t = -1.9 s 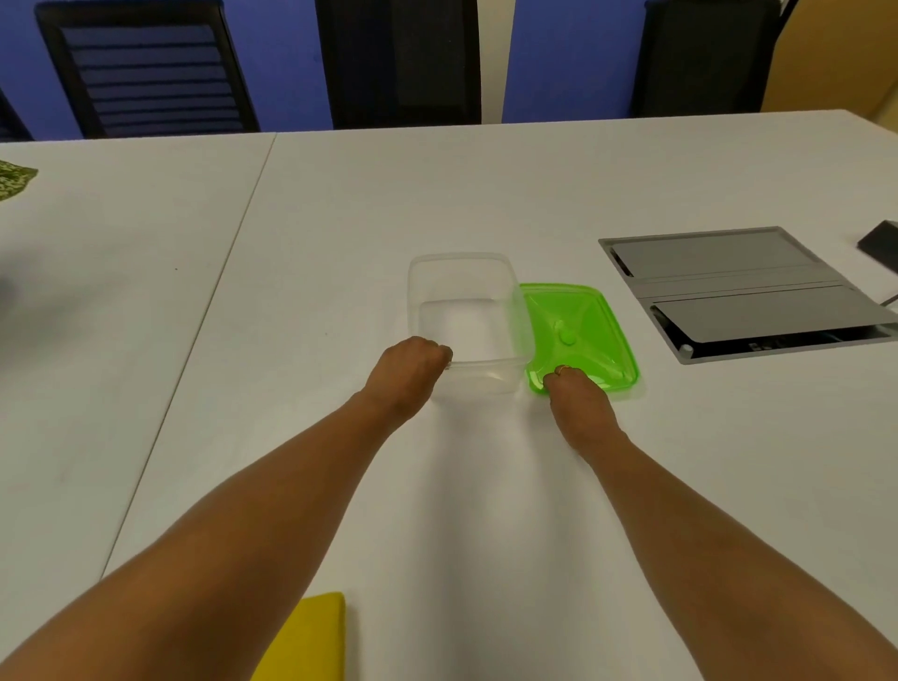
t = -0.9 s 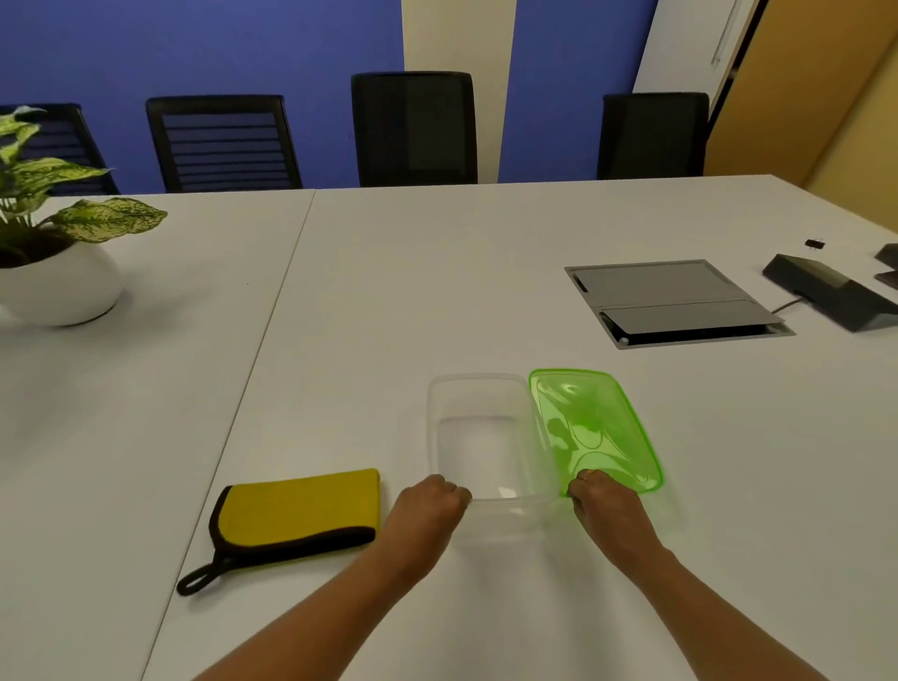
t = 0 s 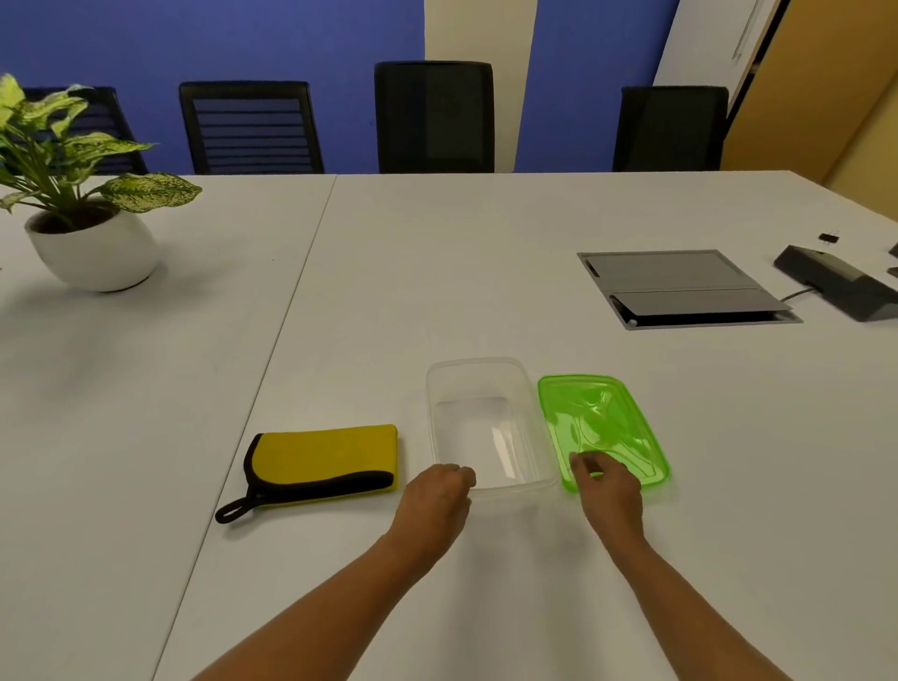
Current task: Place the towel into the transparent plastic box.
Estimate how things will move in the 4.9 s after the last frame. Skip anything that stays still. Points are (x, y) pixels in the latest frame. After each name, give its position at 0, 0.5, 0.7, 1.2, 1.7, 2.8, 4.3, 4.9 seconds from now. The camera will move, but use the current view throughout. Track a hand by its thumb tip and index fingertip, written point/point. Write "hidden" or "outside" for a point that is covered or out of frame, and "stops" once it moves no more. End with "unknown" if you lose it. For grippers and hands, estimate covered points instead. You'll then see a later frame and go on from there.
transparent plastic box: (490, 431) (483, 449) (479, 453) (478, 436) (489, 436) stops
yellow towel with black trim: (321, 463) (321, 463) (321, 463) (321, 463) (321, 463) (322, 463) (357, 389) (494, 419)
left hand: (465, 485)/(471, 468) (413, 431)/(406, 414) (397, 426)/(382, 410) (394, 442)/(397, 424) (415, 455)/(402, 434) (277, 466)/(246, 458) (300, 389)/(287, 384) (450, 416)/(432, 407)
right hand: (569, 457)/(572, 464) (562, 453)/(557, 437) (555, 425)/(557, 410) (548, 434)/(554, 425) (563, 431)/(562, 412) (350, 466)/(362, 434) (427, 375)/(422, 360) (548, 418)/(550, 402)

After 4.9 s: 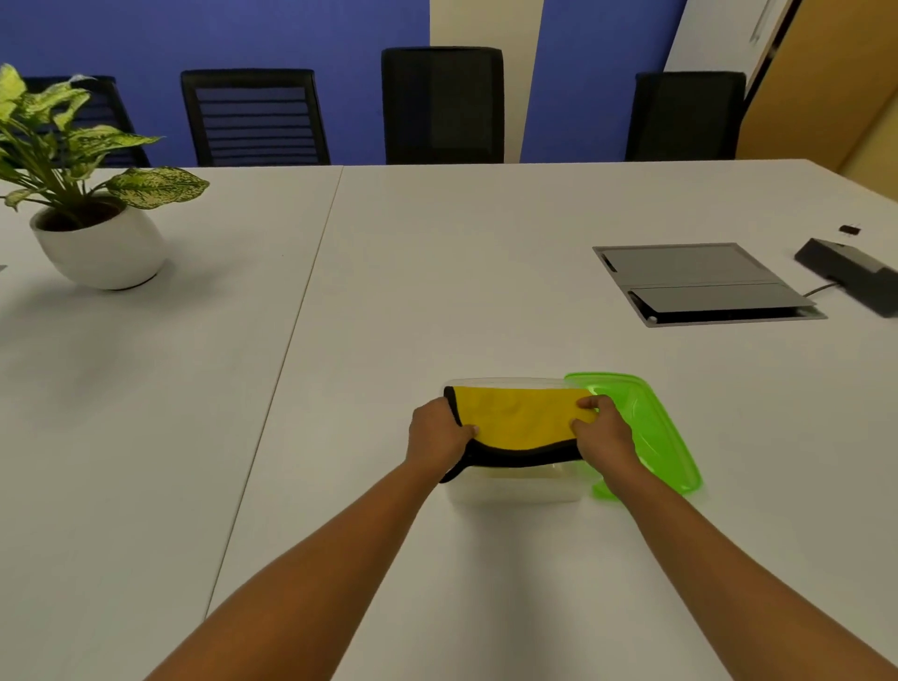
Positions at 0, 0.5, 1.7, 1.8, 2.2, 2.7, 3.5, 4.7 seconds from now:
transparent plastic box: (519, 447) (474, 456) (470, 453) stops
yellow towel with black trim: (521, 424) (472, 446) (467, 455) stops
left hand: (477, 422)/(457, 412) (423, 447)/(402, 428) (402, 431)/(410, 426) (407, 429)/(414, 423) (405, 432)/(400, 442) (415, 458)/(431, 435) (450, 465)/(432, 427) (450, 461)/(437, 427)
right hand: (577, 423)/(578, 406) (525, 451)/(532, 428) (527, 472)/(512, 481) (525, 469)/(512, 478) (514, 474)/(505, 476) (508, 467)/(495, 427) (494, 473)/(492, 417) (524, 418)/(516, 406)

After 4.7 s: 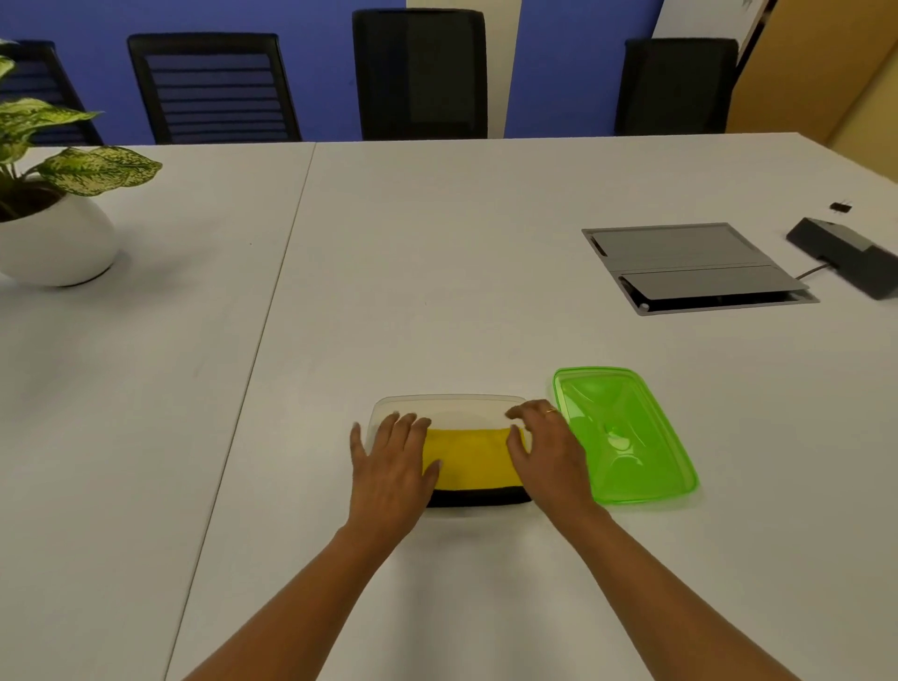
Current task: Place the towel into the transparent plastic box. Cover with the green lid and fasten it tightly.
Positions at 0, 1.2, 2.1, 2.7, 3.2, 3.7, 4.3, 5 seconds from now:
green plastic lid: (623, 434) (582, 374) (455, 435) (458, 449) stops
left hand: (436, 473)/(421, 436) (421, 452)/(406, 418) (372, 398)/(369, 396) (387, 419)/(367, 411) (384, 427)/(374, 423) (386, 438)/(364, 428) (379, 478)/(363, 464) (381, 480)/(359, 459)
right hand: (514, 425)/(506, 412) (576, 411)/(578, 395) (530, 371)/(541, 363) (521, 394)/(526, 391) (517, 382)/(524, 381) (530, 420)/(540, 424) (535, 452)/(543, 475) (530, 464)/(543, 477)

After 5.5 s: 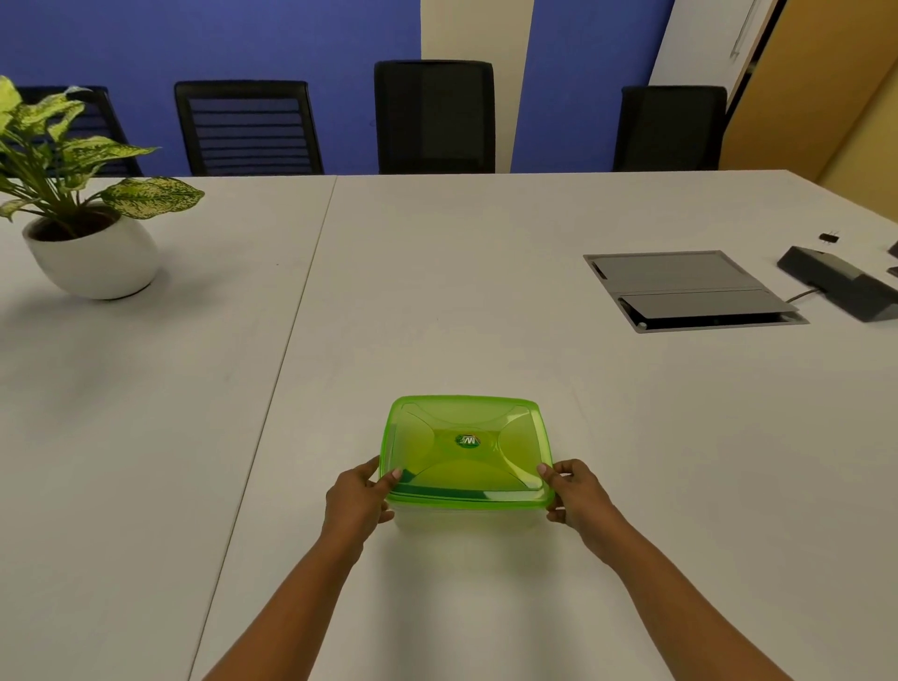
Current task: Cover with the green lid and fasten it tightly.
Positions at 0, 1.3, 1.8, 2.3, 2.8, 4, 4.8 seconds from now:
left hand: (398, 467)/(377, 451) (396, 472)/(381, 492) (398, 463)/(385, 475) (403, 401)/(401, 397) (394, 425)/(371, 449) (389, 438)/(370, 465) (385, 407)/(391, 423)
right hand: (535, 464)/(544, 473) (530, 396)/(536, 420) (531, 396)/(532, 419) (532, 396)/(528, 411) (533, 397)/(527, 414) (537, 409)/(520, 403) (495, 403)/(517, 414)

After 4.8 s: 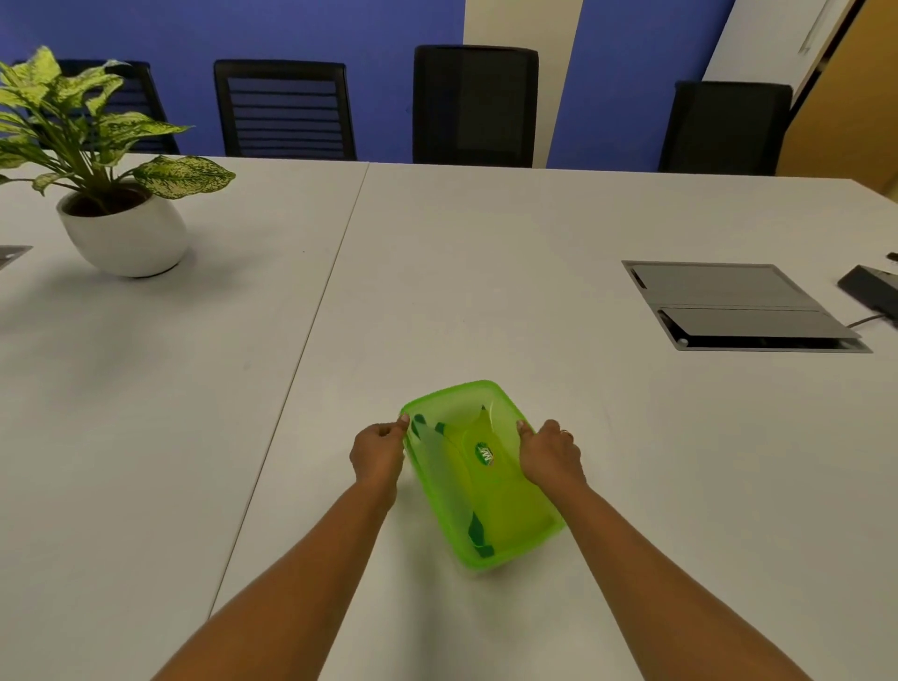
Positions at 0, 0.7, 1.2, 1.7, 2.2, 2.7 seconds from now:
transparent plastic box: (483, 479) (461, 509) (455, 504) (454, 504) (458, 486) (472, 454)
green plastic lid: (484, 466) (458, 499) (454, 495) (453, 495) (457, 477) (470, 444)
yellow towel with black trim: (485, 479) (461, 520) (460, 515) (460, 515) (462, 497) (473, 465)
left hand: (404, 414)/(410, 432) (466, 405)/(464, 407) (466, 405)/(454, 412) (465, 406)/(457, 409) (463, 408)/(453, 404) (454, 425)/(436, 391)
right hand: (522, 419)/(543, 431) (480, 402)/(498, 411) (483, 395)/(496, 433) (483, 398)/(504, 439) (503, 394)/(519, 438) (539, 391)/(546, 413)

